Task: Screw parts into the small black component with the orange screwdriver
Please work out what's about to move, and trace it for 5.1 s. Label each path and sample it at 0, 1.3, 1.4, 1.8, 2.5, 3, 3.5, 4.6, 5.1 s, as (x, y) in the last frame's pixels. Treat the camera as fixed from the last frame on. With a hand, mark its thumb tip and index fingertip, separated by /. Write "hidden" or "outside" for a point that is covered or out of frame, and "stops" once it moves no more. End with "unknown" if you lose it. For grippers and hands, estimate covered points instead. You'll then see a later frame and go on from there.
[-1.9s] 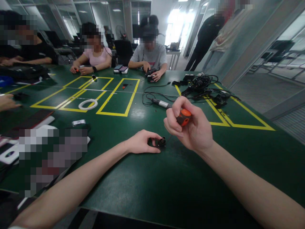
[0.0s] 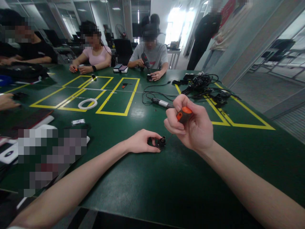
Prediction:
right hand: (164, 101)/(162, 114) (172, 98)/(165, 119) (171, 103)/(164, 117) (167, 104)/(162, 117) (172, 102)/(166, 123) (166, 100)/(164, 122) (168, 108)/(164, 116) (170, 110)/(161, 119) (169, 107)/(162, 112)

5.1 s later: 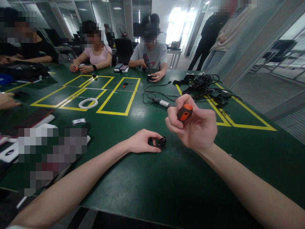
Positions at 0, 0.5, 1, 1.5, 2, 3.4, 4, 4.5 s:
orange and black screwdriver: (184, 114) (186, 116) (188, 115) (189, 113) (192, 116) (189, 115) stops
left hand: (142, 155)/(144, 147) (142, 155)/(144, 148) (142, 155)/(144, 147) (142, 155)/(144, 147) (142, 155)/(144, 147) (143, 152)/(145, 143) (142, 151)/(143, 143) (141, 148)/(144, 142)
right hand: (171, 107)/(164, 112) (171, 105)/(168, 116) (173, 101)/(167, 117) (170, 101)/(168, 120) (170, 102)/(170, 125) (170, 103)/(170, 119) (178, 103)/(167, 118) (173, 103)/(172, 124)

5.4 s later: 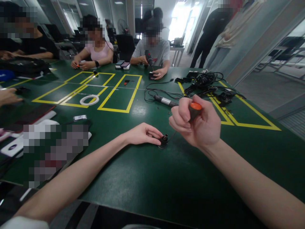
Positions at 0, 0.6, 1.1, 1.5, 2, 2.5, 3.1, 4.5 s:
right hand: (176, 90)/(173, 120) (178, 89)/(171, 117) (181, 89)/(168, 116) (184, 85)/(169, 115) (188, 88)/(167, 116) (187, 84)/(166, 115) (191, 87)/(167, 113) (189, 87)/(168, 113)

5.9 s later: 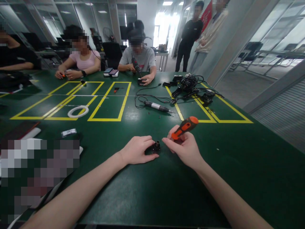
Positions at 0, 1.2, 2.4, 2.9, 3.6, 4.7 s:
orange and black screwdriver: (182, 130) (172, 126) (175, 131) (173, 126) (173, 126) (162, 124)
small black component: (154, 148) (155, 148) (154, 147) (155, 146) (155, 146) (152, 139)
left hand: (138, 158)/(131, 153) (139, 159)/(136, 151) (139, 158)/(137, 149) (139, 158)/(136, 150) (139, 158)/(137, 151) (134, 147)/(130, 151)
right hand: (141, 142)/(151, 141) (144, 141)/(141, 141) (145, 143)/(146, 143) (145, 141)/(146, 138) (145, 142)/(145, 138) (139, 143)/(140, 140)

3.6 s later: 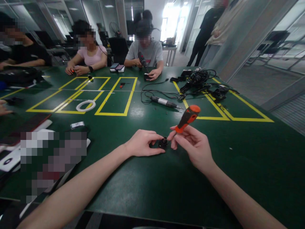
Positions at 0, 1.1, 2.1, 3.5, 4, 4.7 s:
orange and black screwdriver: (185, 122) (170, 120) (166, 124) (199, 121) (212, 119) (195, 126)
small black component: (162, 143) (159, 136) (158, 143) (159, 130) (162, 135) (163, 140)
left hand: (144, 155)/(143, 147) (140, 143)/(135, 147) (138, 146)/(132, 150) (143, 138)/(140, 136) (140, 132)/(137, 145) (139, 140)/(142, 142)
right hand: (152, 138)/(152, 134) (145, 139)/(146, 136) (142, 148)/(147, 143) (159, 126)/(155, 127) (168, 125)/(162, 128) (157, 136)/(151, 140)

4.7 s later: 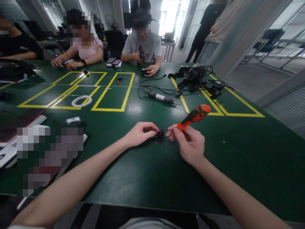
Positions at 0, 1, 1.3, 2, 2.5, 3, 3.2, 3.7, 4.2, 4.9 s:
orange and black screwdriver: (191, 119) (188, 116) (184, 120) (184, 118) (180, 115) (185, 113) (188, 116) (181, 115) (180, 119) (178, 116)
left hand: (137, 135)/(140, 137) (139, 143)/(141, 138) (138, 143)/(140, 139) (139, 146)/(141, 138) stops
right hand: (154, 130)/(148, 134) (151, 129)/(147, 130) (148, 133)/(154, 136) (147, 133)/(152, 133) (149, 133)/(152, 129) (151, 129)/(151, 125) (148, 130)/(155, 132) (147, 131)/(151, 132) (146, 132)/(148, 134) (145, 131)/(147, 134)

